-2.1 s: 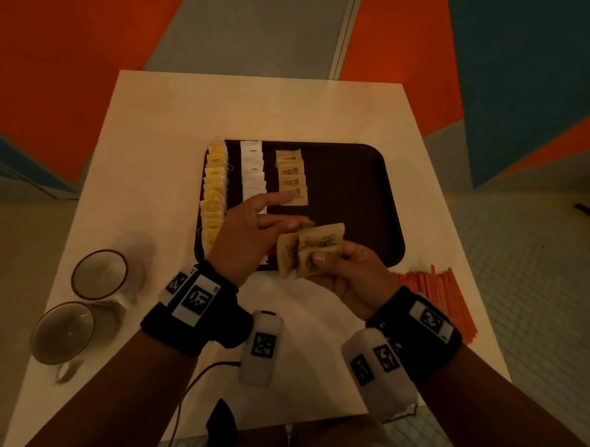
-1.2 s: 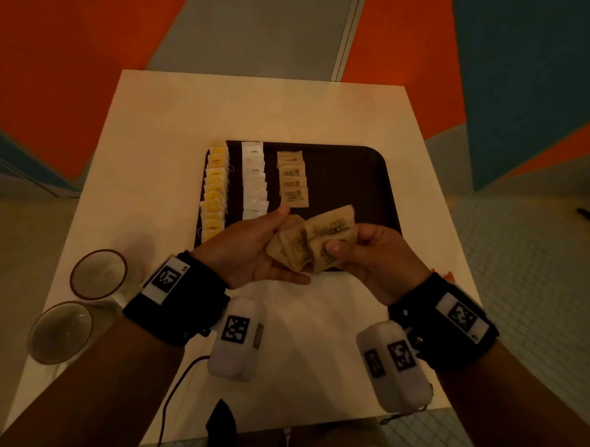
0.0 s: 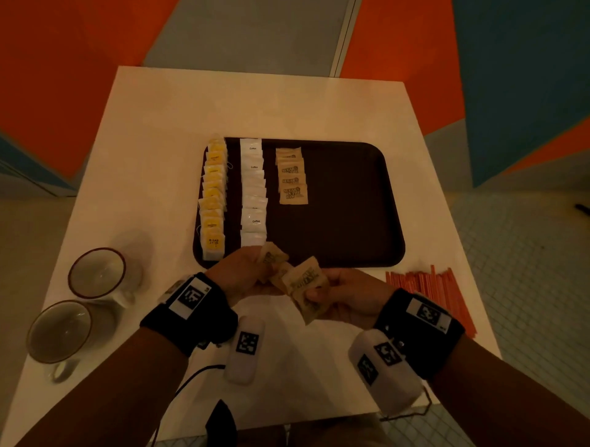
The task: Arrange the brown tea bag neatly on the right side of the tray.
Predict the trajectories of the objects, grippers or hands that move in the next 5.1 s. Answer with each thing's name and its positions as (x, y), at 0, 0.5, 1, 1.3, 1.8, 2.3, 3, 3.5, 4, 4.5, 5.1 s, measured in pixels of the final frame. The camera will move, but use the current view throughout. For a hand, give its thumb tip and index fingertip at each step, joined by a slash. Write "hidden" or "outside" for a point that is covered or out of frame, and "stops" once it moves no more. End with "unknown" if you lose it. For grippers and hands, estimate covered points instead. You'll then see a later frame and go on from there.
bunch of brown packets: (297, 281) (296, 300) (310, 254) (309, 254) (317, 249) (314, 256) (310, 262) (304, 260) (307, 256) (301, 269) (302, 263)
left hand: (281, 263)/(290, 260) (303, 259)/(320, 299) (277, 235)/(297, 243) (286, 224)/(321, 251) (283, 236)/(298, 231) (299, 227)/(318, 243) (299, 235)/(323, 266) (292, 231)/(314, 236) (286, 234)/(300, 231) (294, 228)/(324, 245) (289, 228)/(322, 253)
right hand: (307, 292)/(291, 285) (307, 289)/(303, 289) (325, 256)/(315, 246) (323, 255)/(315, 241) (336, 246)/(325, 240) (326, 254)/(318, 247) (333, 256)/(325, 253) (326, 251)/(330, 238) (327, 243)/(327, 246) (301, 264)/(298, 237) (309, 258)/(300, 245)

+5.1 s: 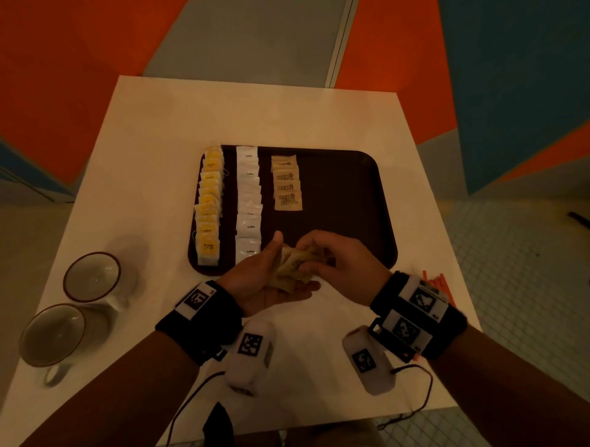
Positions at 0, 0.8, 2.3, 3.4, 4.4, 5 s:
bunch of brown packets: (294, 267) (287, 280) (291, 262) (290, 216) (292, 227) (292, 227)
left hand: (282, 233)/(314, 258) (289, 236)/(319, 263) (295, 224)/(308, 245) (281, 208)/(287, 197) (242, 232)/(241, 206) (256, 217)/(259, 195)
right hand: (300, 262)/(292, 249) (289, 285)/(285, 238) (288, 262)/(286, 241) (297, 216)/(306, 199) (309, 241)/(311, 222) (310, 229)/(311, 210)

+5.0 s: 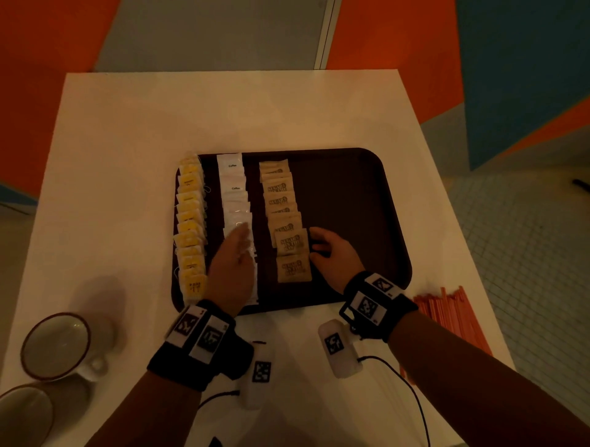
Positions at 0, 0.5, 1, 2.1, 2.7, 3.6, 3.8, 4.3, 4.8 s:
left hand: (246, 248)/(249, 221) (283, 253)/(282, 221) (284, 248)/(280, 218) (279, 272)/(264, 239) (281, 270)/(277, 236) (281, 254)/(283, 230) (282, 259)/(284, 235) (283, 253)/(276, 226) (279, 273)/(278, 241)
right hand: (311, 252)/(310, 228) (314, 251)/(307, 226) (310, 251)/(299, 228) (301, 280)/(304, 268) (303, 262)/(302, 251) (301, 254)/(297, 239) (302, 260)/(298, 245) (306, 256)/(294, 237) (308, 263)/(304, 249)

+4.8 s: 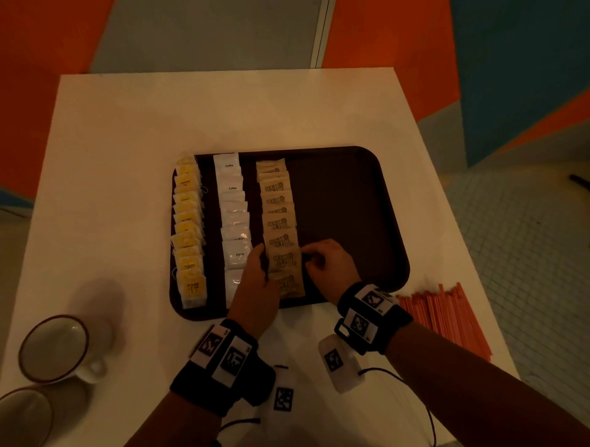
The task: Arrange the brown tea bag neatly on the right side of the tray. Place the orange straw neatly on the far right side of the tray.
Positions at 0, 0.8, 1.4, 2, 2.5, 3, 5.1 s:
bunch of brown packets: (284, 257) (284, 254) (285, 258) (285, 257) (298, 264) stops
left hand: (277, 271)/(276, 240) (280, 272)/(279, 239) (273, 257)/(275, 228) (275, 263)/(276, 234) unknown

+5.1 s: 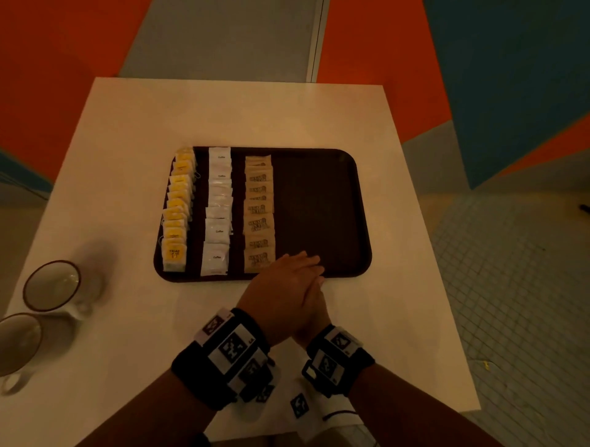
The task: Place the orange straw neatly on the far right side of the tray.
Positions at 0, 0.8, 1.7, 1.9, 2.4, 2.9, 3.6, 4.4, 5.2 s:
bundle of orange straws: hidden (300, 269) (313, 193) (315, 195) (317, 198) (323, 198) stops
left hand: (323, 275)/(329, 259) (295, 234)/(288, 212) (303, 185)/(306, 192) (305, 189)/(300, 187) (290, 192)/(293, 191) (319, 173)/(327, 162) (315, 175)/(323, 161) (320, 174)/(328, 159) (319, 224)/(310, 165)
right hand: (281, 299)/(285, 286) (283, 285)/(287, 268) (309, 184)/(314, 186) (321, 187)/(324, 189) (342, 195)/(342, 198) (341, 227)/(327, 230) (356, 225)/(342, 230) (366, 231)/(348, 234) (309, 187)/(316, 160)

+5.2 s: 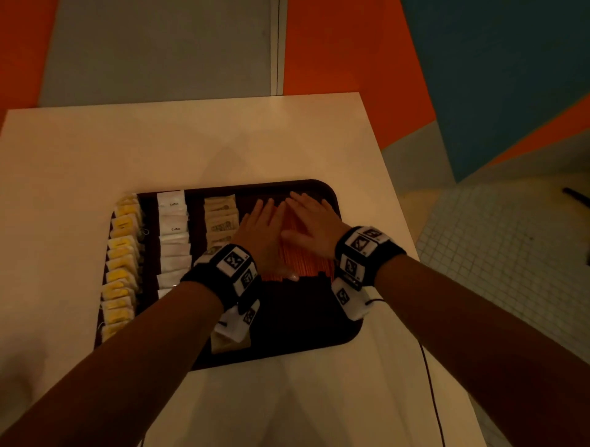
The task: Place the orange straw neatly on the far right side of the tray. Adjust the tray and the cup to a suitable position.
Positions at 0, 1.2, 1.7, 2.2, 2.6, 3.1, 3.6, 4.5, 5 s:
bundle of orange straws: (300, 247) (284, 155) stops
dark brown tray: (230, 271) (230, 271) (230, 273) (234, 207) (230, 175) stops
white cup with dark rim: outside outside outside outside outside outside outside outside (15, 349)
left hand: (297, 280)/(281, 204) (121, 364)/(127, 345) (106, 354)/(102, 347) (121, 275)/(120, 271) (125, 236)/(124, 234) (126, 239)/(124, 236) (122, 269)/(115, 256) outside outside
right hand: (281, 236)/(288, 198) (367, 313)/(370, 296) (359, 313)/(358, 321) (347, 242)/(350, 247) (339, 208)/(345, 213) (339, 205)/(344, 210) (342, 262)/(343, 275) outside/(23, 440) (29, 386)/(32, 389)

